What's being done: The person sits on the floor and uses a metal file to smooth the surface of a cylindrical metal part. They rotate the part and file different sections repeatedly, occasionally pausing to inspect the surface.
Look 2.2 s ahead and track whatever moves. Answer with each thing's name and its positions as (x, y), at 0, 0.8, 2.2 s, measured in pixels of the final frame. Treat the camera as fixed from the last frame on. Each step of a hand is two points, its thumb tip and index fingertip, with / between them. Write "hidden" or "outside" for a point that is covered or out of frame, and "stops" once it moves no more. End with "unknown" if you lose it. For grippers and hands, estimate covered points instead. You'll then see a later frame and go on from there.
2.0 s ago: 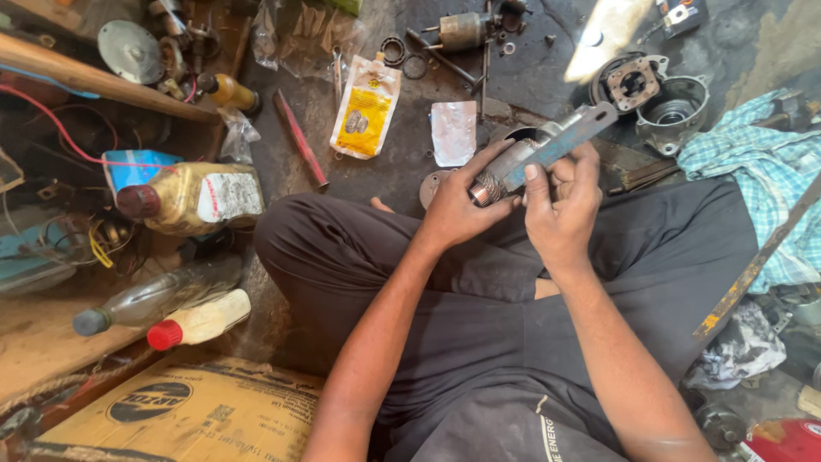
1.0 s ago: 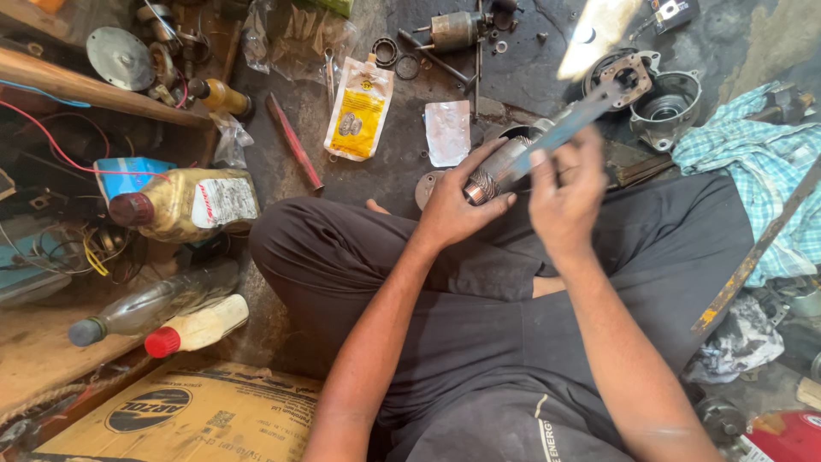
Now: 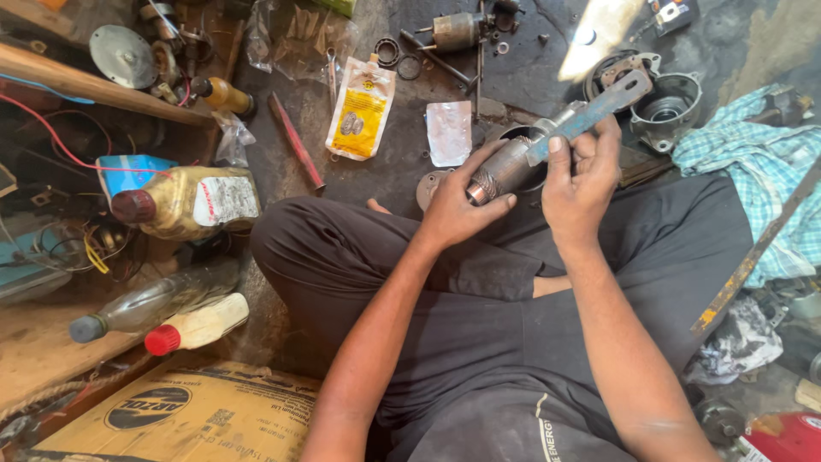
flat blue-gray metal file blade: (588, 117) (558, 127) (589, 119)
right hand: (547, 150)/(580, 117) (537, 148)/(565, 109) (546, 156)/(568, 128)

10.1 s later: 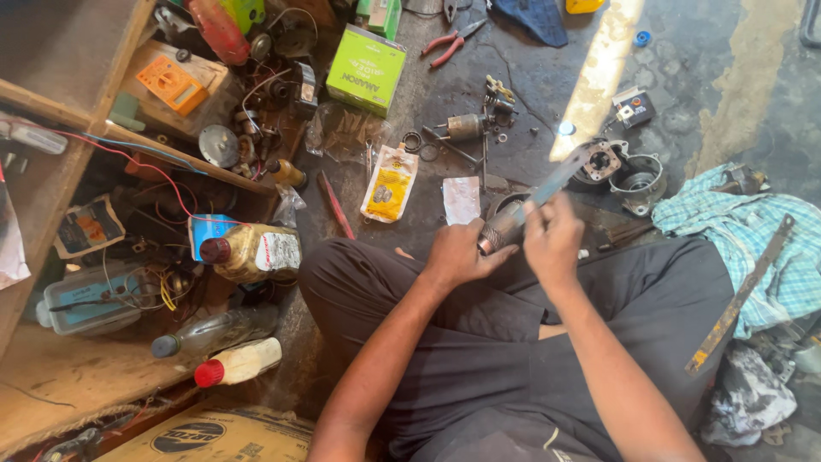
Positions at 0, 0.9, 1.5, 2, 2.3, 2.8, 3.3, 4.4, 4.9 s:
flat blue-gray metal file blade: (553, 184) (545, 189) (542, 186) (542, 180) (523, 190) (530, 193) (536, 188) (527, 196) (541, 191)

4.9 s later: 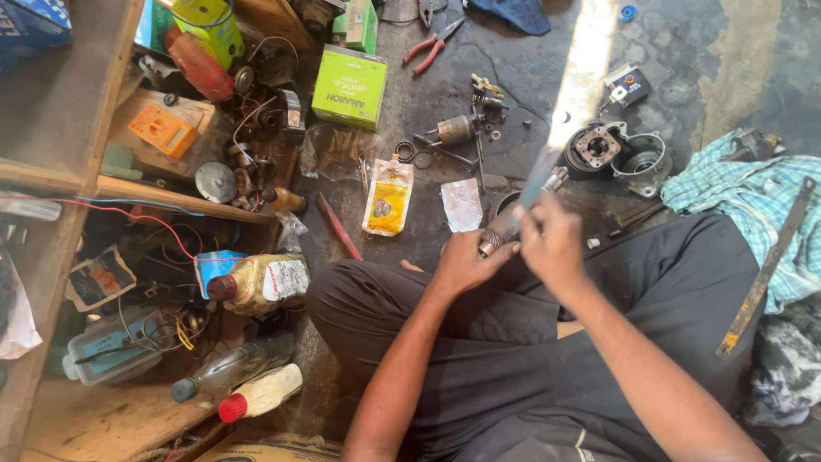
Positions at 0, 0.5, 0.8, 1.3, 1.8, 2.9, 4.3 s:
flat blue-gray metal file blade: (534, 185) (554, 165) (551, 170) (553, 165) (550, 162) (537, 167) (512, 190)
left hand: (514, 246)/(489, 246) (515, 251)/(489, 249) (511, 253)/(490, 248) (514, 253)/(492, 251) (514, 251)/(490, 249) (514, 245)/(481, 220) (515, 248)/(484, 222)

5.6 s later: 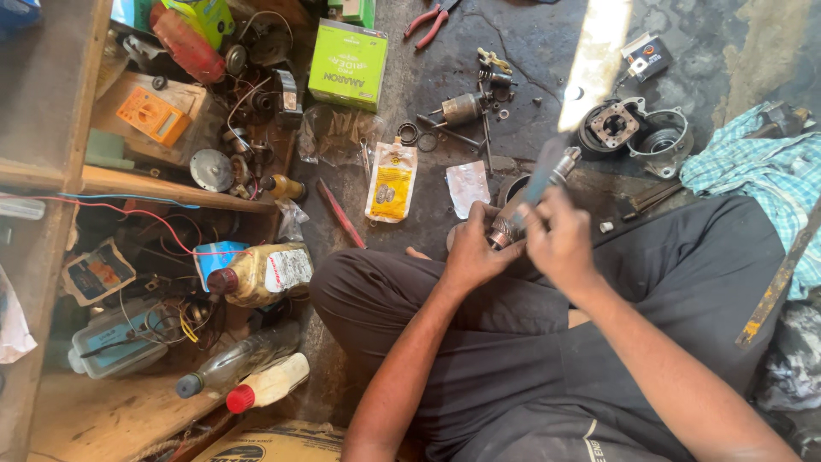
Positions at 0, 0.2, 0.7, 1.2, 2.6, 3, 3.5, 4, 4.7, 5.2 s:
flat blue-gray metal file blade: (538, 181) (562, 161) (557, 157) (554, 154) (526, 191) (563, 160) (557, 159) (546, 165) (535, 175) (538, 174)

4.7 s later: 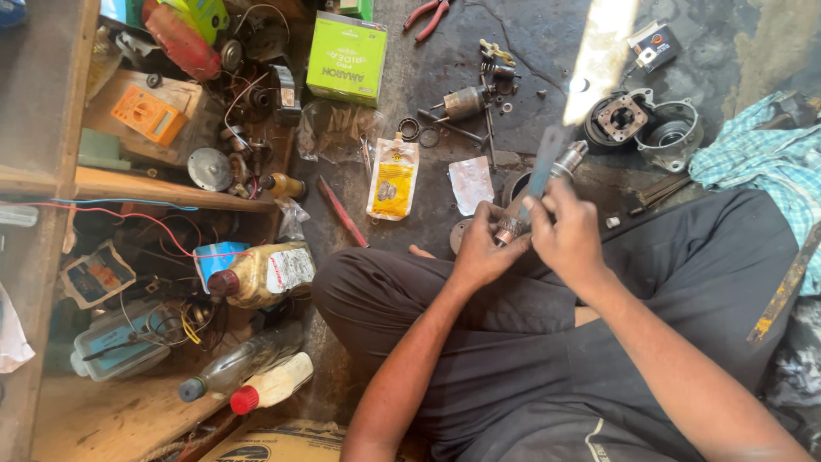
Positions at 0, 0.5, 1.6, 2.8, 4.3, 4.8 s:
flat blue-gray metal file blade: (540, 172) (542, 170) (697, 174) (568, 157) (543, 166) (542, 169)
right hand: (536, 184)/(545, 179) (538, 182)/(549, 177) (638, 195)/(658, 189) (555, 173)/(581, 133) (540, 178)/(557, 145) (541, 180)/(557, 146)

